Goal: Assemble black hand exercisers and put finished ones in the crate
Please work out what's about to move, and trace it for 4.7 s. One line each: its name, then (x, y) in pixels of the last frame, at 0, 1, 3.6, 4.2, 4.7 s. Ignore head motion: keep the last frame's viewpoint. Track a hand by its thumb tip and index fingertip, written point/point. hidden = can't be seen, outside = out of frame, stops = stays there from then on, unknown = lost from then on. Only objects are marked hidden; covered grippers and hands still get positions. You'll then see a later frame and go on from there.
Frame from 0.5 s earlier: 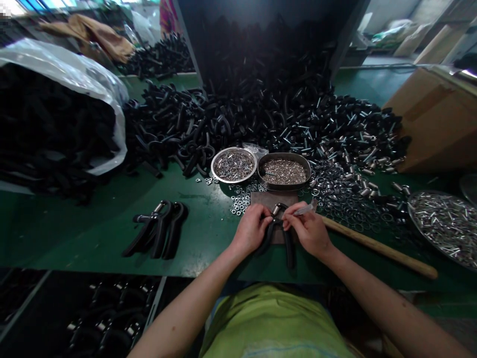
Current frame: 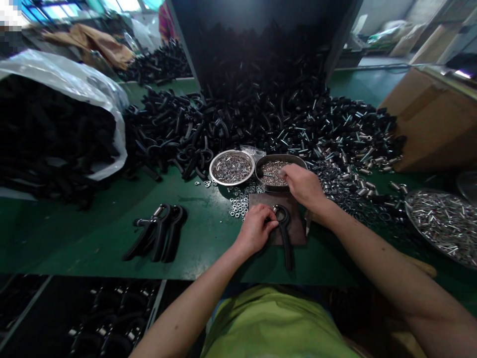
black hand exerciser: (280, 229) (276, 228) hidden (168, 230) (168, 230)
wooden-handled hammer: (369, 242) (354, 221) (364, 239) stops
black straight exerciser handle: hidden hidden hidden (236, 208) (217, 208)
left hand: (276, 222)/(275, 224) (269, 241)/(266, 233) unknown
right hand: (283, 176)/(281, 177) (356, 237)/(345, 219) (290, 118)/(288, 121) (354, 165)/(349, 169) (350, 168)/(351, 168)

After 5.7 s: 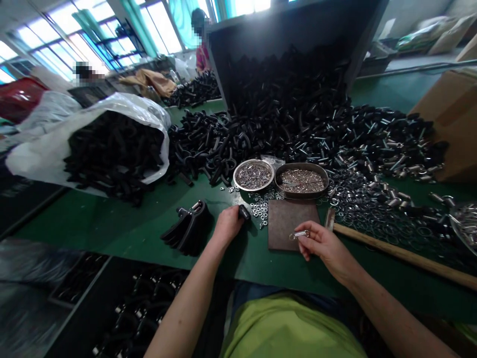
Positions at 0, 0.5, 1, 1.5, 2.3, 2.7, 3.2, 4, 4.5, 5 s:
black straight exerciser handle: (244, 213) (256, 237) (266, 248) (284, 261) (284, 258) (285, 264) (295, 257) (277, 248) (285, 257) (282, 258)
silver coil spring: (301, 234) (289, 242) (292, 234) (293, 237) (292, 232) (293, 234) (283, 228) (269, 219) (278, 228) (273, 228)
left hand: (240, 219)/(242, 216) (276, 241)/(274, 236) (281, 245)/(281, 245) (302, 254)/(296, 251) (294, 244)/(292, 252) (279, 234)/(299, 252) (309, 255)/(307, 263) (275, 221)/(280, 232) (281, 233)/(286, 243) (278, 237)/(282, 246)
right hand: (298, 236)/(297, 234) (288, 245)/(285, 242) (288, 238)/(289, 234) (289, 242)/(289, 236) (324, 204)/(321, 205) (308, 234)/(305, 236) (308, 252)/(297, 251) (337, 167)/(328, 164) (300, 248)/(293, 243) (298, 243)/(288, 238)

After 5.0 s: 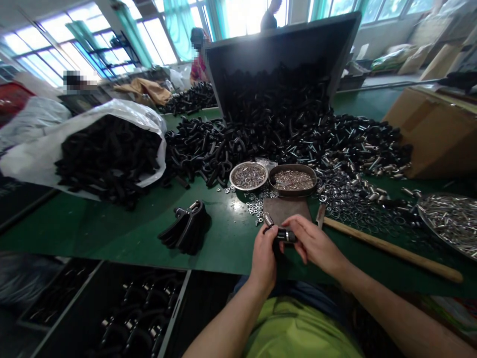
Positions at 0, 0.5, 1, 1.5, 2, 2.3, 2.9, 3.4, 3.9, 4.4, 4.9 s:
black straight exerciser handle: (277, 245) (274, 232) (279, 226) (281, 227) (281, 227) (281, 227) (280, 227) (282, 226) (282, 229) (269, 217) (275, 232)
silver coil spring: (268, 219) (268, 214) (283, 214) (288, 214) (288, 214) (288, 215) hidden hidden (289, 215) (284, 209) (274, 204)
adjustment screw with black knob: (288, 236) (281, 230) (283, 227) (284, 228) (284, 227) (283, 227) (284, 227) (284, 227) (284, 229) (278, 213) (269, 214)
left hand: (273, 226)/(277, 235) (276, 222)/(273, 224) (288, 236)/(277, 218) (289, 239)/(280, 220) (289, 240)/(279, 220) (289, 239)/(279, 220) (289, 240)/(281, 221) (288, 240)/(281, 213) (289, 241)/(285, 215) (282, 221)/(274, 208) (261, 209)/(273, 213)
right hand: (291, 229)/(282, 227) (287, 225)/(283, 224) (279, 191)/(279, 194) (255, 171)/(257, 165) (262, 170)/(261, 172) (269, 183)/(267, 184) (285, 213)/(284, 215) (284, 217)/(284, 219) (282, 174)/(281, 175) (286, 172)/(286, 173) (281, 213)/(282, 215)

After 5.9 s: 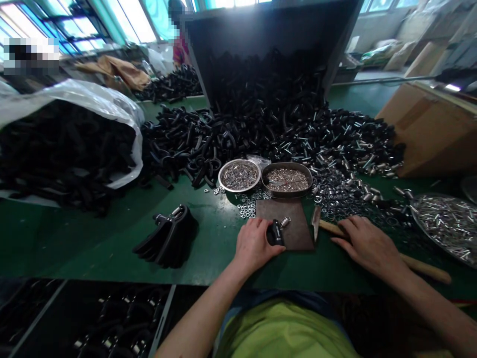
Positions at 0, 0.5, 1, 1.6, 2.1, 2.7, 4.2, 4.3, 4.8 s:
wooden-handled hammer: (376, 249) (345, 244) (356, 247) (370, 246) (370, 246) (370, 246) (370, 246) (370, 246) hidden
black straight exerciser handle: (273, 235) (273, 234) (273, 231) (304, 246) (302, 248) (291, 266) (298, 289) (296, 289) (293, 255)
black hooked exerciser handle: hidden hidden hidden hidden hidden (261, 248) (274, 263) (274, 263) (268, 245)
silver coil spring: (285, 223) (284, 224) (285, 221) hidden hidden (283, 221) (290, 241) (288, 247) (280, 223)
adjustment screw with black knob: (277, 234) (278, 235) (277, 231) hidden hidden hidden hidden hidden (293, 234)
left hand: (282, 250)/(272, 226) (283, 250)/(273, 226) (283, 247)/(271, 226) (234, 184)/(235, 178) (219, 155)/(223, 157) (295, 260)/(269, 232) (297, 279)/(279, 233) (298, 278)/(281, 234) (255, 210)/(253, 202)
right hand: (332, 235)/(338, 229) (321, 230)/(308, 220) (323, 231)/(315, 218) (294, 223)/(291, 221) (294, 225)/(294, 229) (293, 234)/(286, 240) (285, 251)/(289, 256) (284, 250)/(288, 254) (278, 208)/(280, 211)

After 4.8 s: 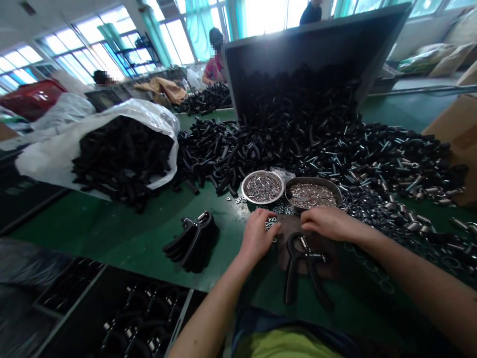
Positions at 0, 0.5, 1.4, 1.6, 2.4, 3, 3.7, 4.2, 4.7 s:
black hooked exerciser handle: (291, 266) (291, 266) (291, 266) (291, 266) (291, 266) (291, 266) (291, 266) (290, 278) (293, 279)
left hand: (278, 226)/(277, 218) (243, 205)/(244, 207) (247, 179)/(248, 179) (254, 175)/(256, 176) (257, 177)/(257, 177) (254, 203)/(251, 199) (279, 234)/(278, 236) (300, 251)/(300, 253) (303, 254)/(304, 257)
right hand: (304, 227)/(305, 230) (266, 193)/(262, 193) (274, 173)/(271, 175) (274, 174)/(272, 176) (275, 176)/(272, 178) (258, 180)/(258, 179) (282, 194)/(278, 196) (309, 232)/(300, 225) (305, 238)/(300, 236)

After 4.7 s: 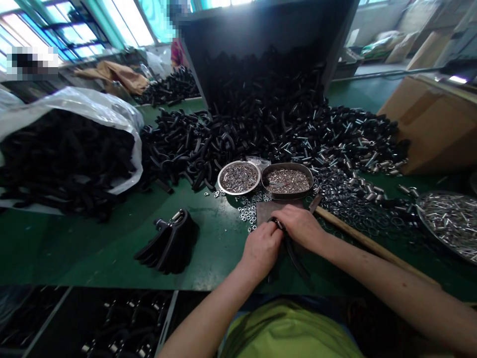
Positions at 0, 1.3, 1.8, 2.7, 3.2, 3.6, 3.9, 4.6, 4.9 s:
wooden-handled hammer: (371, 243) (379, 263) (382, 236) (382, 236) (382, 236) (382, 236) (382, 236) (389, 240) (353, 219)
black straight exerciser handle: (296, 259) (289, 250) (268, 246) (268, 246) (268, 246) (268, 246) (267, 248) (270, 241) (269, 241)
black hooked exerciser handle: (273, 261) (268, 235) (291, 246) stops
adjustment screw with black knob: hidden (292, 227) (267, 228) (268, 228) (268, 228) (268, 228) hidden hidden hidden
left hand: (280, 236)/(281, 239) (272, 247)/(276, 230) (297, 262)/(289, 241) (279, 177)/(277, 174) (276, 175)/(277, 175) (272, 183)/(274, 183) (275, 219)/(275, 219) (283, 233)/(283, 230) (282, 232)/(279, 225)
right hand: (281, 221)/(276, 220) (336, 245)/(327, 229) (298, 179)/(296, 182) (296, 199)/(293, 198) (288, 214)/(287, 215) (286, 214)/(285, 216) (287, 216)/(284, 216) (344, 228)/(346, 226) (342, 223)/(329, 206)

